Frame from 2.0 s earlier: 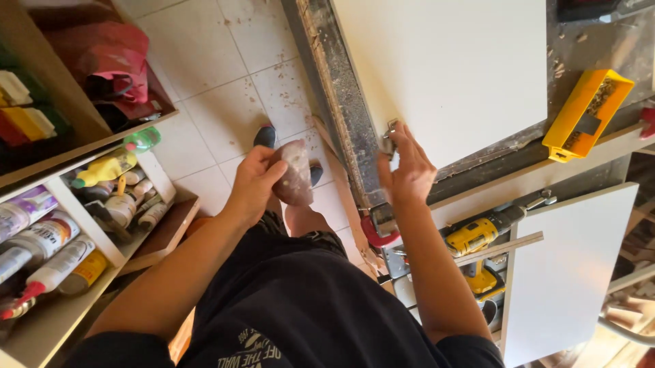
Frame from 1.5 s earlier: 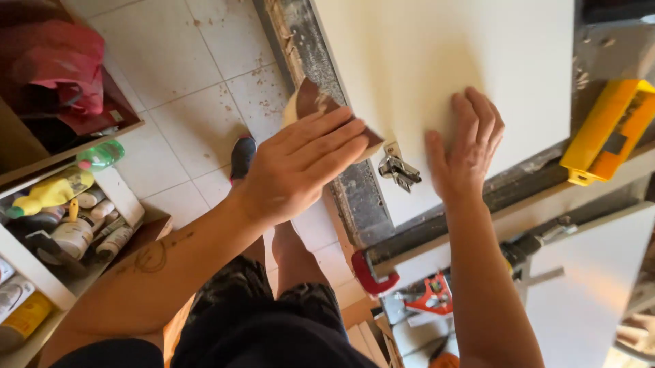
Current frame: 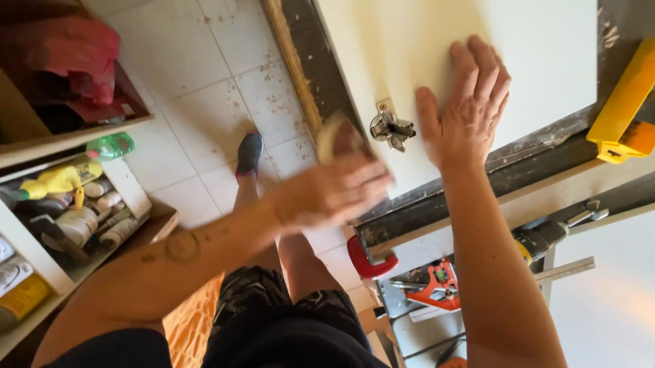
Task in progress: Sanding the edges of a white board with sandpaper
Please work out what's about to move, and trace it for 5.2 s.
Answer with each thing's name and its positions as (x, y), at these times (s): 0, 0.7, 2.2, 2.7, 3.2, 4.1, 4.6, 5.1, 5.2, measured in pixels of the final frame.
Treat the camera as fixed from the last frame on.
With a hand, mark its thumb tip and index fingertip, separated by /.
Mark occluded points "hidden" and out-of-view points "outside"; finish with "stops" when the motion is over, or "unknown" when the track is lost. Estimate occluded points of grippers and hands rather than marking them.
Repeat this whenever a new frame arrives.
reddish-brown folded sandpaper: (343, 145) (356, 157) (313, 75) (256, 33) outside outside outside outside outside
white board with metal hinges: (455, 56) (455, 56) (455, 56) (455, 56) (455, 56) (455, 56) (455, 56) (455, 56) outside
left hand: (370, 200)/(388, 182) (375, 204)/(392, 208) (360, 130)/(373, 114) (299, 67)/(320, 57) (255, 132)/(269, 119) outside outside outside outside
right hand: (424, 87)/(456, 45) (426, 85)/(460, 44) (426, 87)/(460, 45) (423, 87)/(458, 45) (426, 86)/(463, 40) (430, 87)/(473, 40) (425, 91)/(472, 34) (456, 182)/(478, 193) (455, 184)/(473, 191)

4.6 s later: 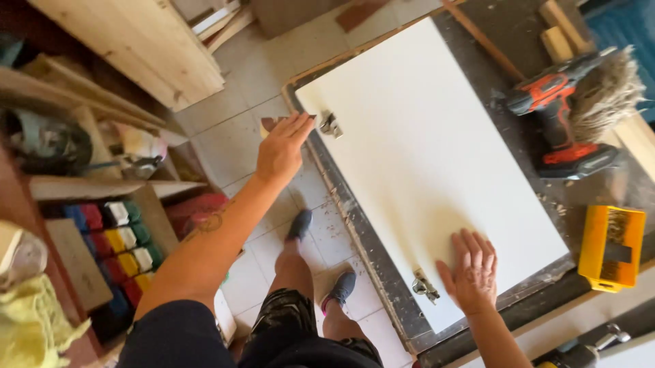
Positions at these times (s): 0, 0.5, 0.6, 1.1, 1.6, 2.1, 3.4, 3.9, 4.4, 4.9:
reddish-brown folded sandpaper: (278, 126) (266, 66) (300, 70) (352, 92) (329, 69) hidden (336, 69) (324, 59) (284, 80) (294, 59)
white board with metal hinges: (430, 176) (430, 176) (422, 160) (422, 164) (408, 163) (475, 127) (427, 191) (438, 189) stops
left hand: (301, 135)/(314, 119) (297, 40)/(293, 50) (342, 47)/(322, 65) (387, 76)/(360, 88) (370, 53)/(339, 61) outside (374, 66)/(383, 53) (349, 20)/(340, 36) (295, 70)/(292, 66) (306, 77)/(315, 71)
right hand: (438, 262)/(456, 232) (480, 312)/(502, 319) (478, 315)/(497, 318) (514, 291)/(504, 293) (519, 284)/(494, 282) outside (515, 307)/(539, 300) (548, 324)/(552, 322) (396, 339)/(380, 350) (499, 49)/(502, 41)

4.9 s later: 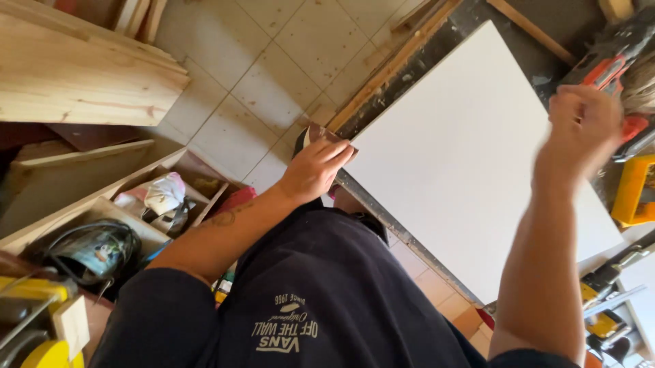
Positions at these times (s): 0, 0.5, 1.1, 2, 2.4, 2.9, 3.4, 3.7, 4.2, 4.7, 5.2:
reddish-brown folded sandpaper: (325, 141) (355, 108) (334, 117) (405, 58) (451, 15) (434, 27) (429, 33) (433, 45) (379, 97) (361, 106) (383, 119)
white board with metal hinges: (476, 169) (472, 171) (474, 169) (473, 177) (467, 177) (463, 180) (466, 181) (468, 186) (474, 173) stops
left hand: (346, 157)/(353, 150) (357, 137)/(378, 122) (350, 152)/(368, 135) (430, 129)/(432, 79) (476, 98)/(480, 40) (461, 108)/(472, 47) (464, 115)/(468, 52) (453, 121)/(459, 59) (392, 137)/(401, 123) (368, 104)/(362, 104) (395, 115)/(382, 110)
right hand: (565, 104)/(568, 95) (500, 73)/(525, 102) (497, 71)/(523, 102) (492, 72)/(518, 94) (494, 69)/(518, 88) (494, 69)/(518, 88) (492, 72)/(516, 88) (493, 71)/(517, 90) (493, 68)/(517, 89) (501, 71)/(520, 100) (511, 81)/(526, 107)

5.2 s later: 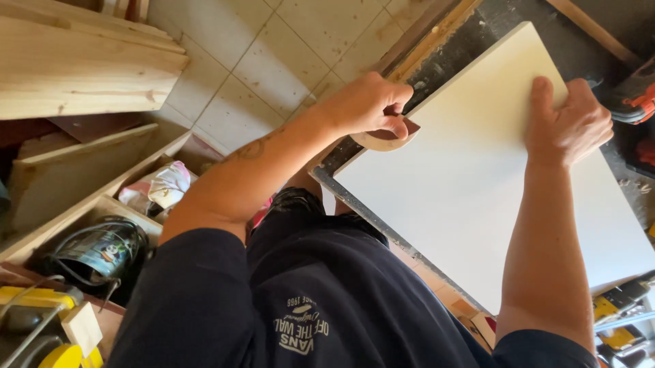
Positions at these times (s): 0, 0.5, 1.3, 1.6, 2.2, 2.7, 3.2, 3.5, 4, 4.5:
reddish-brown folded sandpaper: (389, 134) (349, 159) (271, 75) (397, 99) (552, 71) (555, 63) (541, 42) (625, 161) (617, 175) (633, 202)
left hand: (403, 130)/(387, 123) (370, 157)/(357, 149) (303, 105)/(269, 89) (397, 116)/(401, 95) (547, 93)/(577, 81) (541, 96)/(570, 79) (549, 70)/(584, 48) (615, 187)/(639, 179) (607, 197)/(631, 188) (612, 217)/(650, 212)
right hand: (550, 84)/(565, 118) (551, 83)/(566, 117) (291, 210)/(285, 185) (422, 188)/(432, 175) (438, 233)/(479, 208) (437, 233)/(478, 208) (434, 225)/(472, 200) (435, 237)/(460, 216) (446, 276)/(490, 250) (447, 278)/(480, 250)

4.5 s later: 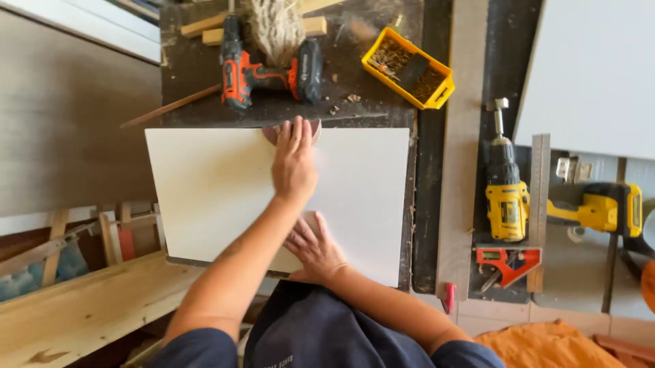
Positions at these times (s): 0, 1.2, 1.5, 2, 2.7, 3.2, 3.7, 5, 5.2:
reddish-brown folded sandpaper: (292, 132) (109, 158) (103, 221) (81, 183) (395, 138) (402, 169) (400, 189) (394, 227) (398, 214)
left hand: (319, 145)/(320, 123) (115, 173)/(105, 156) (103, 231)/(103, 220) (80, 196)/(77, 178) (392, 170)/(417, 162) (397, 163)/(426, 162) (390, 200)/(419, 203) (385, 246)/(411, 252) (390, 244)/(416, 249)
right hand: (288, 280)/(281, 239) (316, 233)/(330, 188) (256, 149)/(280, 117) (166, 220)/(162, 199) (297, 240)/(316, 215) (298, 242)/(319, 219) (298, 242)/(317, 220) (300, 242)/(316, 234) (302, 241)/(316, 232)

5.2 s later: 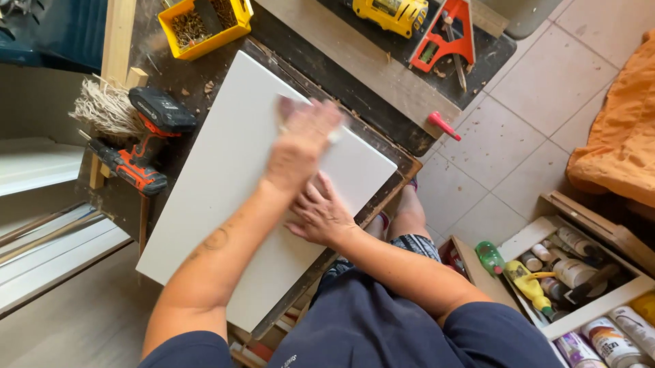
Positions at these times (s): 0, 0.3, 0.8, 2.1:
reddish-brown folded sandpaper: (306, 117) (312, 123) (367, 161) (187, 105)
left hand: (337, 145)/(353, 123) (337, 149)/(355, 127) (369, 172)/(386, 152) (186, 131)/(179, 100)
right hand: (284, 223)/(293, 205) (284, 226)/(293, 210) (282, 224)/(282, 198) (248, 146)/(224, 105)

